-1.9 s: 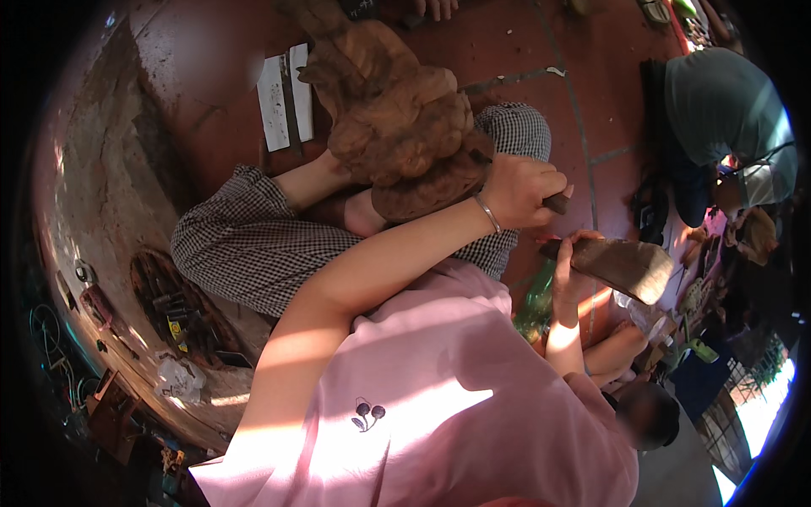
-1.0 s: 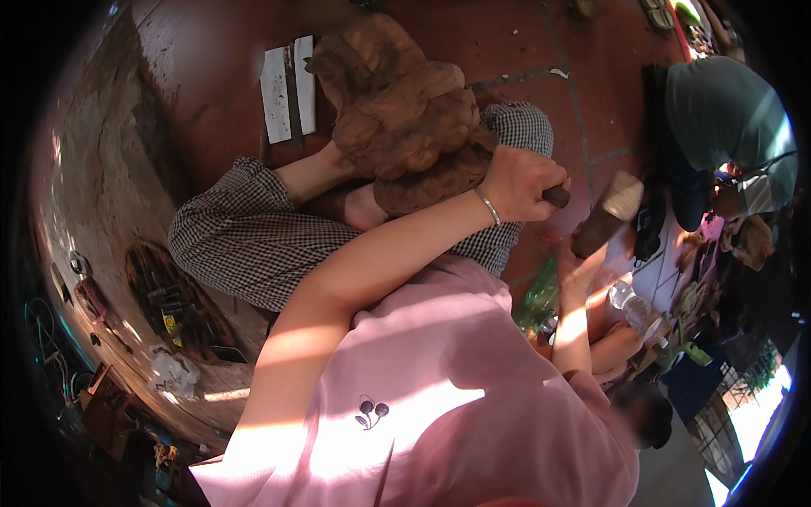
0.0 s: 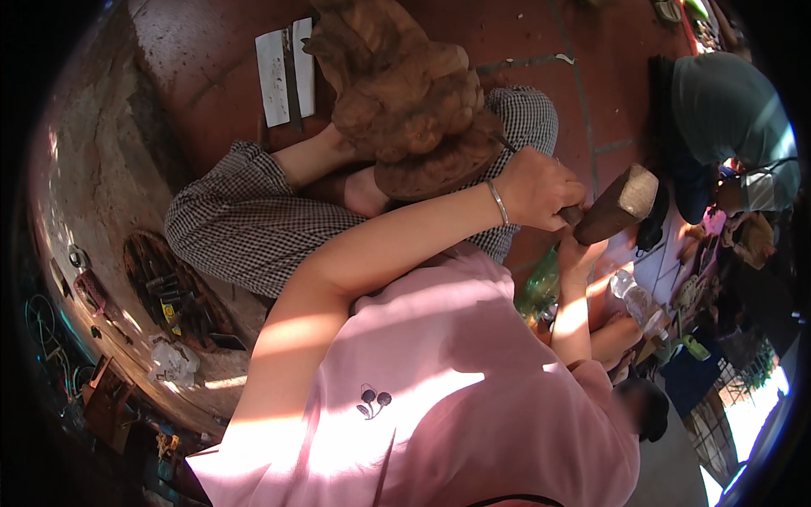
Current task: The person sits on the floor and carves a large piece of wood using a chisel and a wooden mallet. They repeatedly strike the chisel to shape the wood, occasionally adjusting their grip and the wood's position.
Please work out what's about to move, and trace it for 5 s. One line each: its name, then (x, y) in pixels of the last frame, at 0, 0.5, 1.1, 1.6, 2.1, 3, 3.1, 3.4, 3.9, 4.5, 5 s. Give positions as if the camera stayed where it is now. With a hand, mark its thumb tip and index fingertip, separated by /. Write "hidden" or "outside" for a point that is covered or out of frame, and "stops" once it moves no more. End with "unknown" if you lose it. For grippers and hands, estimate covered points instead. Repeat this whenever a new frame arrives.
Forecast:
metal chisel with dark handle: (535, 177) (522, 160) (520, 150) (520, 147) (519, 146) (519, 134) (522, 134) (513, 124) (505, 166) (493, 217) (522, 171)
wooden mallet: (613, 208) (584, 195) (621, 212) (626, 205) (624, 197) (570, 180) (569, 183) (542, 156) (536, 149) (554, 153) (586, 180)
left hand: (568, 204)/(561, 201) (566, 178)/(550, 177) (559, 176)/(550, 172) (561, 170)/(548, 167) (557, 169)/(550, 168) (554, 138)/(535, 138) (553, 139)/(535, 138) (534, 130)/(519, 127) (494, 184)/(499, 156) (533, 241)/(516, 216) (584, 198)/(554, 198)
right hand: (569, 221)/(583, 208) (581, 214)/(597, 198) (573, 214)/(596, 198) (585, 212)/(603, 195) (584, 211)/(598, 197) (558, 209)/(579, 192) (557, 208)/(577, 192) (538, 204)/(555, 189) (516, 184)/(517, 181) (527, 185)/(528, 185) (550, 214)/(557, 202)

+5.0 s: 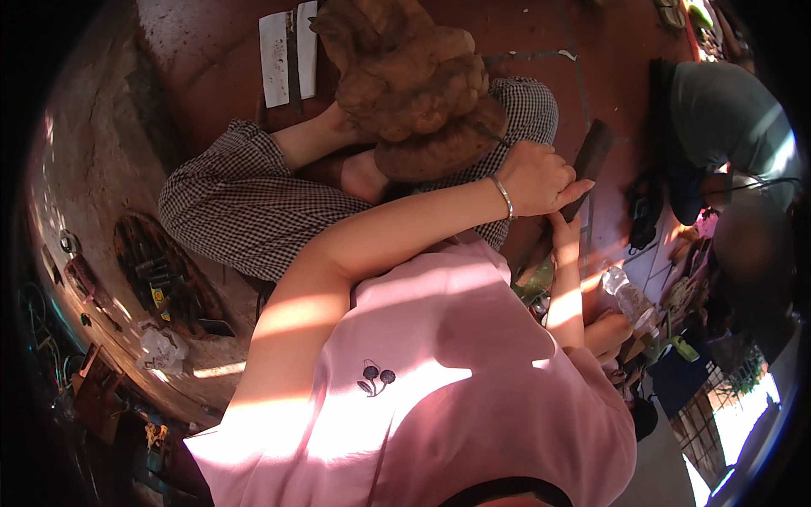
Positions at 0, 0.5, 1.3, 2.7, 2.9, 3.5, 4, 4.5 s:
wooden mallet: (584, 172) (591, 206) (608, 226) (611, 223) (607, 218) (606, 208) (599, 212) (594, 212)
left hand: (584, 188)/(553, 187) (582, 174)/(559, 185) (580, 165)/(555, 179) (577, 177)/(550, 187) (582, 161)/(557, 177) (578, 155)/(552, 173) (572, 159)/(546, 177) (564, 158)/(541, 177)
right hand: (547, 204)/(555, 193) (557, 221)/(571, 211) (556, 211)/(572, 202) (561, 214)/(582, 204) stops

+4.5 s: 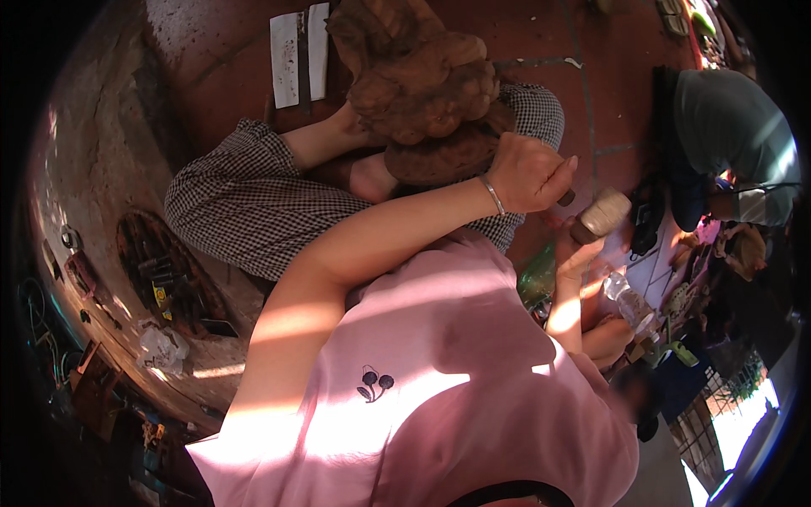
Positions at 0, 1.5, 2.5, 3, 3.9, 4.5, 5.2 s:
metal chisel with dark handle: (526, 161) (522, 186) (528, 178) (529, 176) (530, 169) (535, 174) (536, 165)
wooden mallet: (598, 218) (569, 263) (572, 253) (581, 269) (614, 236) (617, 241) (608, 211)
left hand: (571, 165)/(549, 184) (550, 219)/(533, 216) (564, 198)/(541, 205) (564, 200)/(539, 205) (576, 186)/(556, 189) (584, 191)/(564, 193) (589, 177)/(566, 185)
right hand: (567, 216)/(584, 207) (550, 228)/(569, 225) (563, 225)/(579, 221) (557, 224)/(580, 218) (565, 220)/(585, 214) stops

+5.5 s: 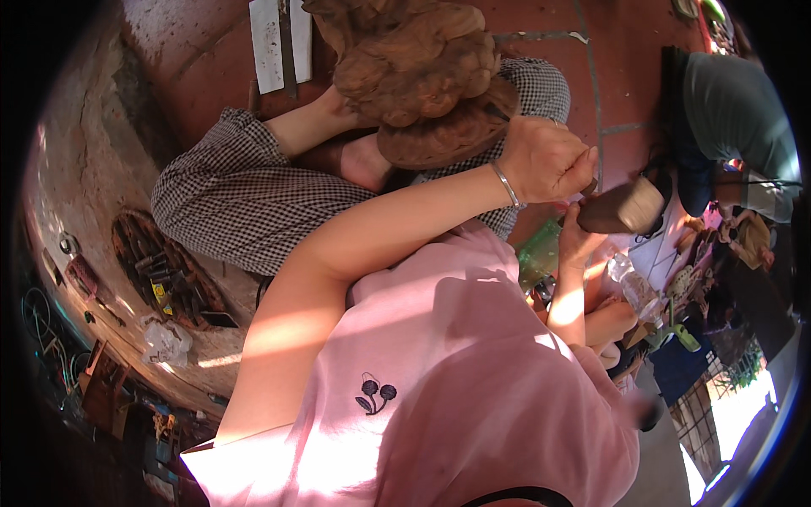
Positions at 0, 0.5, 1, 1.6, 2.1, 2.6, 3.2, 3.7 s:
metal chisel with dark handle: (540, 144) (536, 148) (526, 134) (529, 148) stops
wooden mallet: (620, 209) (624, 208) (610, 198) (629, 221) (609, 197) (626, 233) (640, 236) (618, 199)
left hand: (593, 154)/(563, 167) (590, 158)/(561, 170) (574, 141)/(549, 154) (582, 173)/(555, 180) (590, 149)/(558, 164) (583, 143)/(553, 157) (578, 166)/(551, 174) (579, 146)/(549, 164)
right hand: (573, 202)/(589, 195) (579, 201)/(595, 194) (581, 202)/(593, 193) (573, 200)/(591, 199) (589, 201)/(607, 197) (583, 200)/(606, 188) (588, 200)/(600, 201) (585, 201)/(613, 187)

